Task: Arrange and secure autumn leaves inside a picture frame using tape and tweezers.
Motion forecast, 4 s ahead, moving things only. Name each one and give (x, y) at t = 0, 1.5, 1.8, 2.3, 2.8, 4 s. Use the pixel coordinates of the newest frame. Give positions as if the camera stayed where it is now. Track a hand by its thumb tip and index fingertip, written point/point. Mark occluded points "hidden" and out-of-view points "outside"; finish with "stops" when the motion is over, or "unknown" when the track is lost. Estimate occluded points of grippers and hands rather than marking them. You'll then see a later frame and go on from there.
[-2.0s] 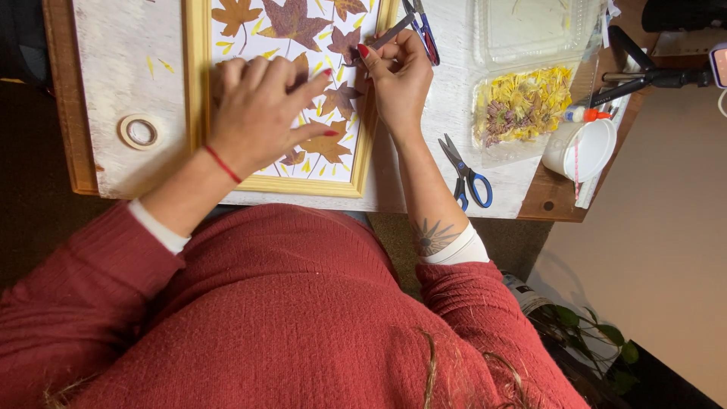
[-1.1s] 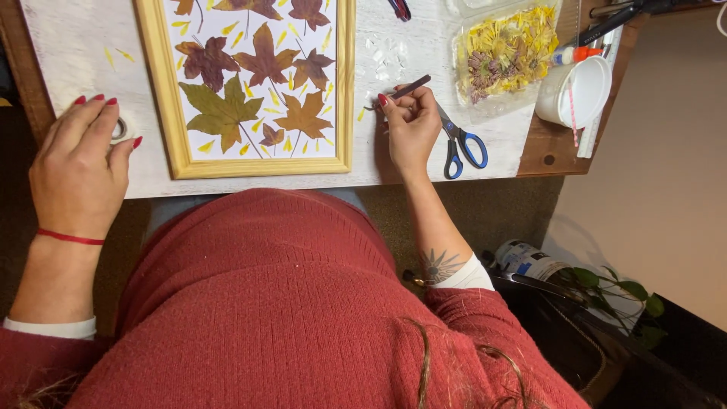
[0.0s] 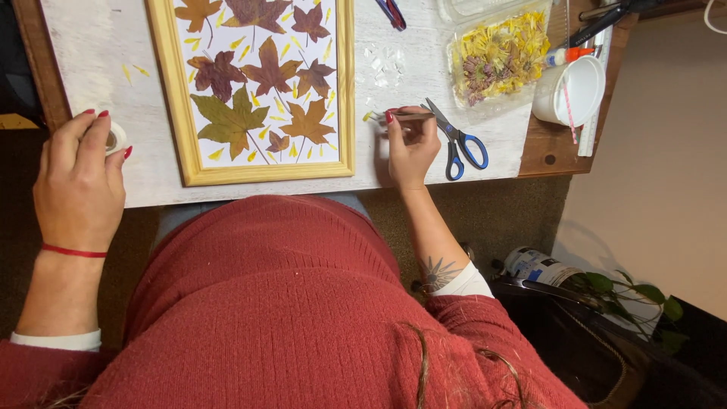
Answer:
white tape roll: (112, 139) (214, 150) (259, 195) (276, 208) stops
dark curved tweezers: (407, 117) (419, 111) (422, 117) (405, 126) stops
left hand: (122, 153)/(106, 124) (221, 172)/(214, 125) (261, 214)/(265, 178) (286, 228)/(279, 190) (282, 227)/(274, 191) (278, 227)/(273, 192)
right hand: (392, 118)/(402, 111) (420, 118)/(427, 113) (423, 117)/(436, 108) (303, 214)/(303, 200) (294, 220)/(301, 206) (295, 219)/(297, 210)

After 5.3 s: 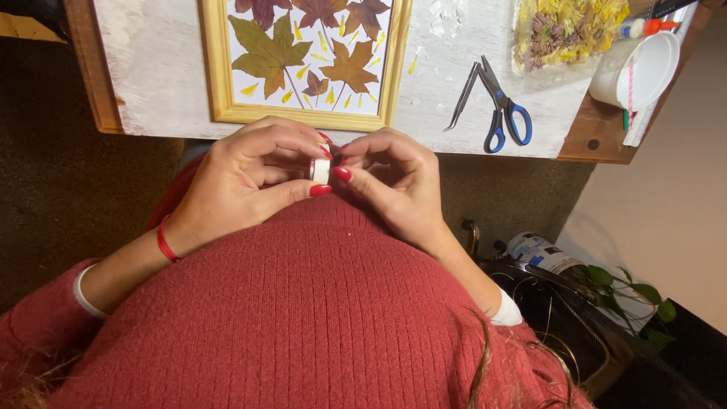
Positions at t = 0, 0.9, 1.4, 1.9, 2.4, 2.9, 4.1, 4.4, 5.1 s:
white tape roll: (320, 172) (313, 165) (318, 146) (326, 149) stops
blue-handled scissors: (501, 102) (501, 102) (501, 102) (490, 103) (492, 133) (440, 154) (420, 148) stops
left hand: (313, 189)/(325, 156) (310, 192)/(308, 165) (314, 167)/(319, 140) (319, 167)/(333, 130) (322, 165)/(333, 135) (327, 170)/(336, 143) (326, 169)/(336, 142) stops
right hand: (346, 170)/(347, 156) (333, 175)/(346, 168) (423, 102)/(441, 91) (489, 136)/(511, 109) (478, 165)/(507, 138) (463, 184)/(463, 136) (445, 179)/(452, 135) (443, 174)/(453, 134) (433, 180)/(445, 136)

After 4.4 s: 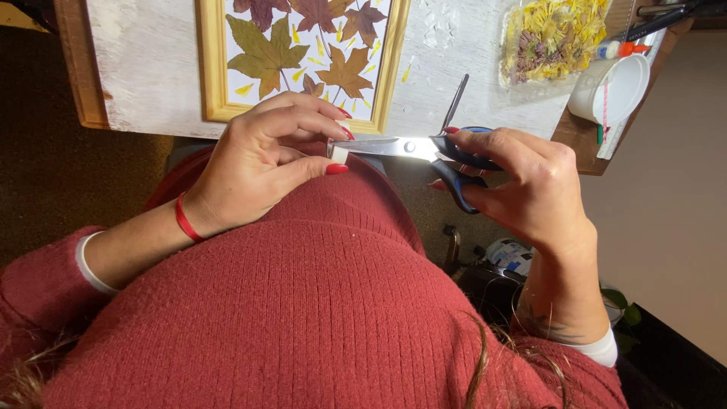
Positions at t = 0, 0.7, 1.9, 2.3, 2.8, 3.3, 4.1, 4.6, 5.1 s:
white tape roll: (337, 152) (336, 148) (110, 30) stops
blue-handled scissors: (426, 150) (425, 149) (492, 119) (505, 115) stops
left hand: (335, 164)/(345, 139) (332, 162)/(343, 135) (246, 12)/outside (386, 67)/(413, 38) (380, 60)/(405, 43) (375, 54)/(394, 41) (382, 59)/(396, 40) (378, 60)/(395, 38) (376, 58)/(396, 25)
right hand: (448, 176)/(459, 137) (438, 182)/(452, 139) (483, 151)/(506, 128) (473, 101)/(470, 80) (419, 67)/(435, 32) (417, 71)/(436, 41) (413, 67)/(434, 22) (413, 70)/(440, 11) (409, 66)/(444, 2)

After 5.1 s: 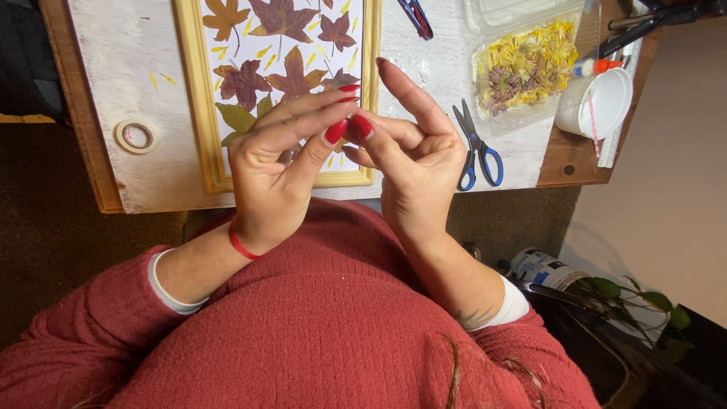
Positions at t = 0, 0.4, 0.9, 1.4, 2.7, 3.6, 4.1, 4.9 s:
dark curved tweezers: (457, 129) (457, 129) (457, 129) (457, 129) (395, 103) (360, 104) (357, 103) (393, 58)
small piece of tape: (351, 115) (350, 113) (351, 86) (334, 84) (316, 110) (327, 113) (326, 113) (348, 83)
left hand: (336, 128)/(347, 101) (333, 125)/(343, 110) (271, 80)/(335, 92) (257, 74)/(324, 90) (242, 107)/(301, 113) (255, 111)/(314, 113) (258, 113)/(316, 113) (291, 121)/(286, 85)
right hand: (367, 128)/(392, 68) (361, 129)/(389, 69) (435, 92)/(443, 79) (441, 83)/(446, 78) (392, 110)/(395, 100) (361, 108)/(363, 101) (358, 108)/(361, 101) (389, 61)/(393, 62)

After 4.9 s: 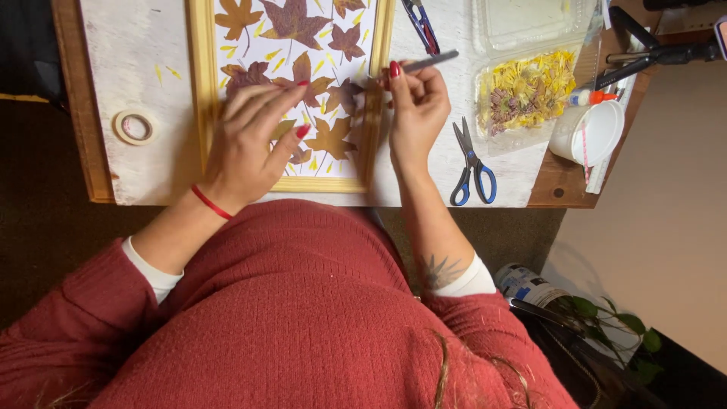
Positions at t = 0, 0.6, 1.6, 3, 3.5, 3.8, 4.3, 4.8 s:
dark curved tweezers: (409, 68) (380, 44) (375, 46) (437, 126) (419, 115) (416, 110) (403, 93) (416, 92)
small piece of tape: (354, 86) (340, 66) hidden hidden hidden hidden hidden hidden
left hand: (299, 119)/(297, 83) (318, 133)/(333, 90) (327, 130)/(340, 83) (356, 181)/(366, 148) (365, 189)/(376, 142) (364, 191)/(372, 142) (361, 190)/(372, 142) (360, 189)/(372, 149)
right hand: (397, 69)/(400, 70) (365, 54)/(372, 57) (362, 54)/(368, 55) (419, 131)/(424, 128) (402, 121)/(408, 120) (398, 117)/(405, 117) (390, 108)/(398, 100) (401, 105)/(405, 97)

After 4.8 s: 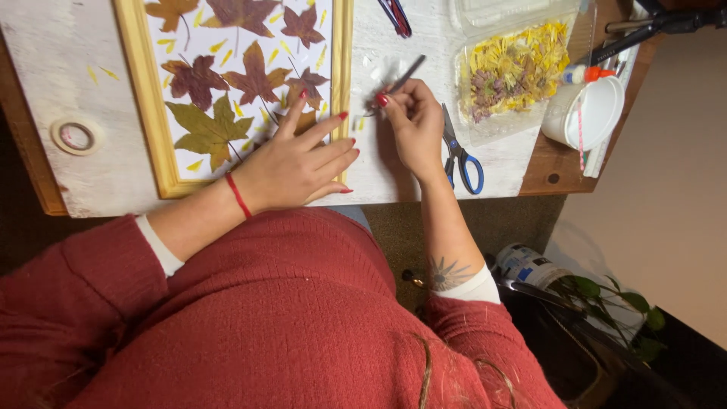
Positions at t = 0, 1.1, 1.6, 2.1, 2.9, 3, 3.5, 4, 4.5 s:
dark curved tweezers: (396, 86) (366, 56) (364, 56) (364, 56) (394, 65) (400, 69) (408, 69) (409, 66) (405, 64)
small yellow petal: (360, 124) (320, 69) (322, 68) (322, 66) (332, 65) (332, 65) (332, 65) (332, 65) hidden
left hand: (344, 192)/(353, 149) (315, 147)/(309, 91) (326, 159)/(314, 89) (327, 158)/(315, 86) (329, 156)/(319, 80) (326, 153)/(322, 79) (331, 151)/(324, 74) (328, 149)/(322, 70) (331, 143)/(326, 61)
right hand: (384, 100)/(387, 92) (352, 59)/(358, 57) (351, 59)/(356, 57) (349, 57)/(356, 60) (378, 67)/(387, 68) (386, 71)/(395, 72) (392, 68)/(402, 72) (393, 66)/(403, 66) (389, 66)/(398, 65)

